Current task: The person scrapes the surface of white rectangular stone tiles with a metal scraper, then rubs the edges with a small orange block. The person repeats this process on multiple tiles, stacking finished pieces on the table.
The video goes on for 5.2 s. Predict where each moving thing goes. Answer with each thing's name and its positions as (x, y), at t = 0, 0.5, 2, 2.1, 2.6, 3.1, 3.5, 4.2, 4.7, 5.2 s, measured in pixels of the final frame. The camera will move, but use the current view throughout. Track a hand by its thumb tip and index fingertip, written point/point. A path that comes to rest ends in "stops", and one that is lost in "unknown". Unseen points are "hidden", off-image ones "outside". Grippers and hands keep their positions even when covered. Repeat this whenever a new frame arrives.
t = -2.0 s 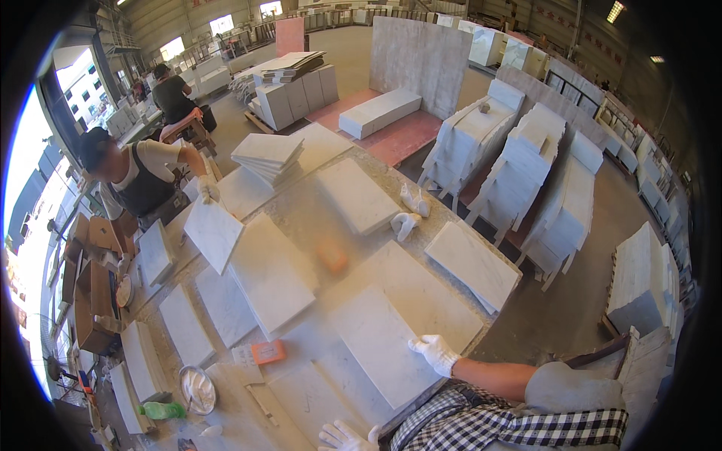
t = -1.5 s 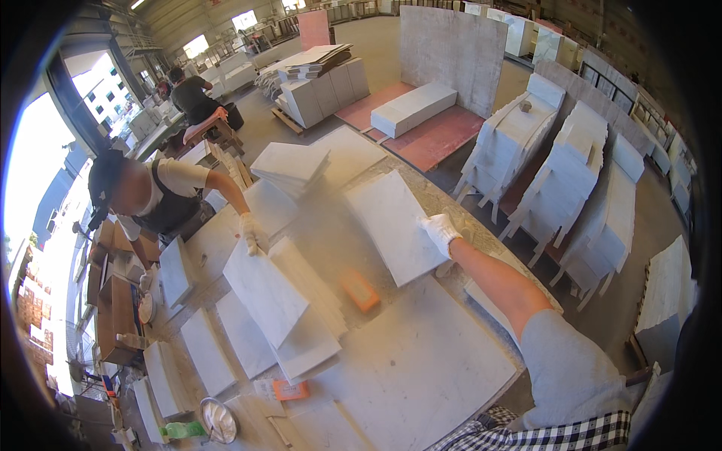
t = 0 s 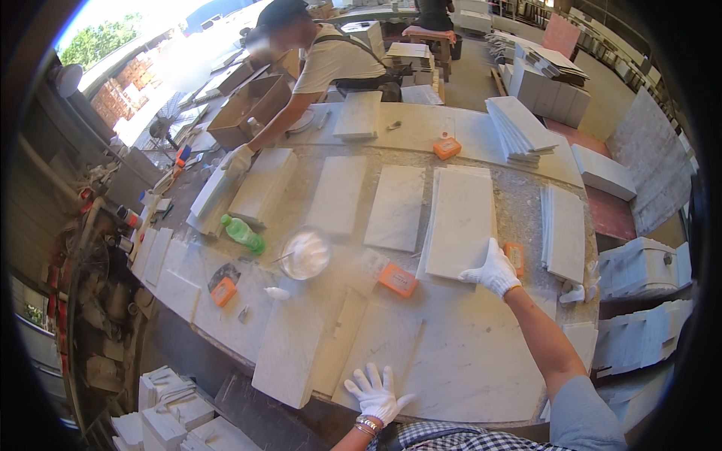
white marble tile: (463, 223) (464, 220) (433, 372) stops
white marble tile with dark veins: hidden hidden (461, 221) (461, 221) (461, 221) (458, 221) (461, 215) (522, 360) (486, 382) (486, 382)
right hand: (463, 278)/(488, 242) (481, 258)/(489, 242) (442, 383)/(452, 393) (440, 384)/(458, 394) (489, 305)/(499, 301) (460, 275)/(485, 245) (472, 240)/(479, 241) (518, 382)/(520, 372) (483, 400)/(483, 399) (482, 399)/(492, 403)

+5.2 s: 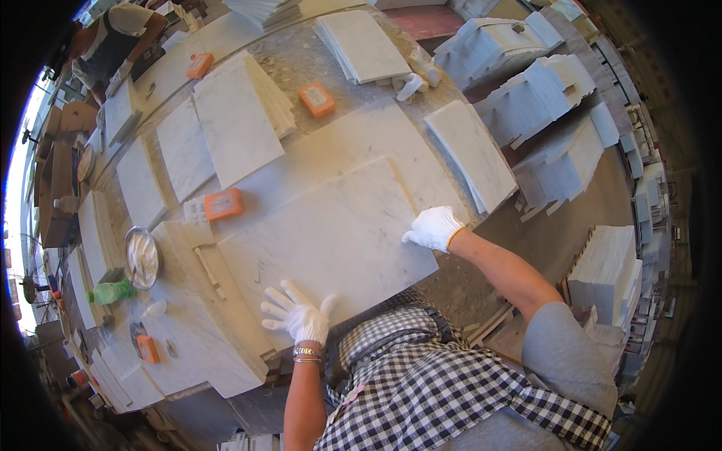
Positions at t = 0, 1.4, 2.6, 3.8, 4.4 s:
white marble tile with dark veins: (382, 223) (385, 224) (361, 47) (367, 42) (367, 42)
white marble tile: (237, 122) (237, 122) (237, 122) (231, 113) (393, 213)
right hand: (403, 240)/(418, 235) (418, 233)/(419, 245) (386, 45)/(397, 52) (249, 121)/(249, 131) (408, 207)/(408, 206)

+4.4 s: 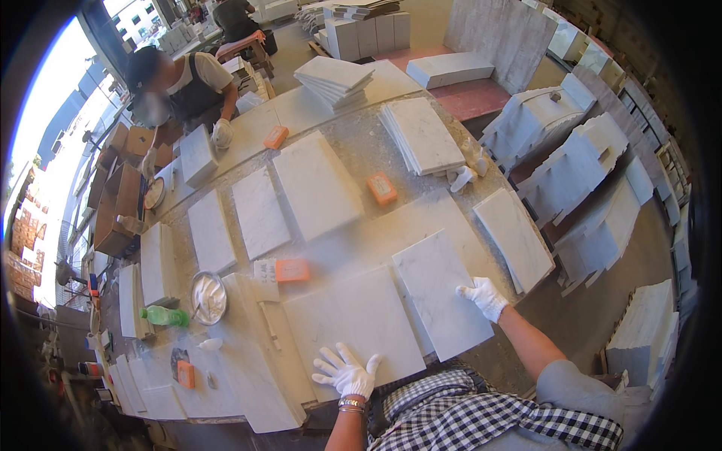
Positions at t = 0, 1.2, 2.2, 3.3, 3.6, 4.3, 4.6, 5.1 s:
white marble tile: (441, 293) (433, 301) (420, 310) (375, 328) (378, 328) (426, 310) (504, 252) (513, 231)
left hand: (377, 356)/(336, 347) (377, 359)/(336, 347) (372, 383)/(387, 387) (376, 383)/(392, 377) (363, 384)/(385, 378) (400, 380)/(405, 380) (406, 366)/(413, 367) (381, 316)/(389, 317)
right hand: (454, 288)/(455, 287) (478, 304)/(489, 310) (442, 326)/(441, 325) (412, 356)/(424, 344) (410, 351)/(419, 341) (435, 299)/(436, 302) (511, 251)/(511, 254) (531, 220)/(536, 221)

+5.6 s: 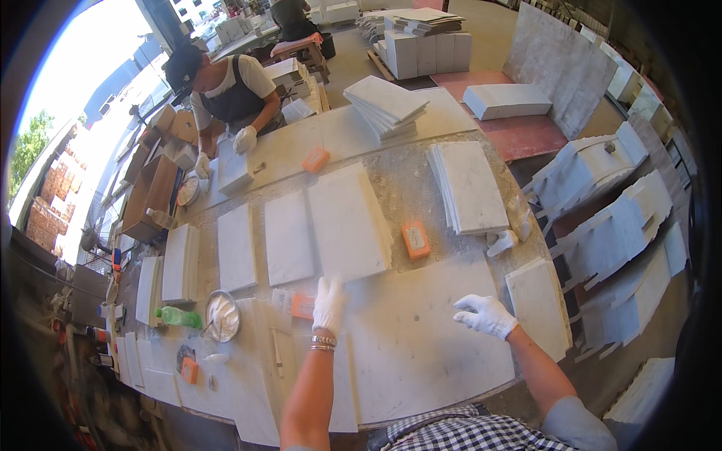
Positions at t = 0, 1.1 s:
white marble tile: (347, 224) (370, 280)
left hand: (345, 290)/(340, 287) (362, 350)/(366, 346)
right hand: (455, 316)/(458, 306) (409, 296)/(408, 292)

